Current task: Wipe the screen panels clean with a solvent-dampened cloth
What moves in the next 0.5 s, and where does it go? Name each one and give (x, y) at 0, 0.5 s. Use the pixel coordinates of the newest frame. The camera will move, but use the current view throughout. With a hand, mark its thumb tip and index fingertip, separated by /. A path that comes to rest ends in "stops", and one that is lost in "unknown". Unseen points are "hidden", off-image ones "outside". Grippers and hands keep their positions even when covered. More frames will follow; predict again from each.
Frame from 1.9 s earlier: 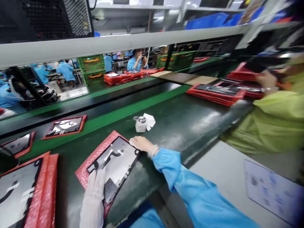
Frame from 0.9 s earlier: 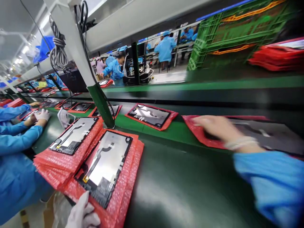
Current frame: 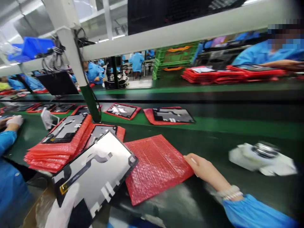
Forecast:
tablet screen panel: (95, 177) (166, 182)
red bubble-wrap sleeve: (157, 166) (180, 164)
left hand: (82, 198)/(80, 183) (157, 186)/(155, 180)
right hand: (183, 155)/(184, 161) (197, 185)/(190, 172)

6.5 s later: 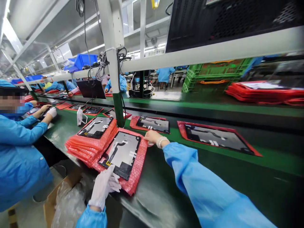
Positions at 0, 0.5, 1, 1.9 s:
tablet screen panel: (121, 153) (151, 176) (208, 217) (195, 201)
red bubble-wrap sleeve: (124, 160) (154, 179) (203, 189) (203, 189)
small white wiping cloth: hidden (197, 180) (196, 188) (195, 205)
right hand: (144, 138)/(146, 141) (193, 165)/(195, 172) unknown

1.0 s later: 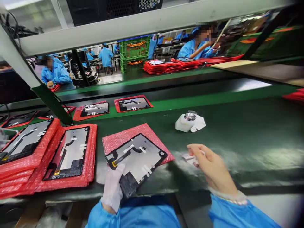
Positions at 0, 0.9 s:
tablet screen panel: (136, 161) (132, 155)
small white wiping cloth: (133, 145) (133, 158)

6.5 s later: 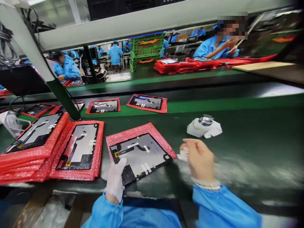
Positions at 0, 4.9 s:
tablet screen panel: (139, 157) (152, 150)
small white wiping cloth: (183, 154) (185, 136)
left hand: (123, 159)/(123, 153) (132, 160)/(146, 149)
right hand: (183, 141)/(180, 139) (186, 136)/(182, 135)

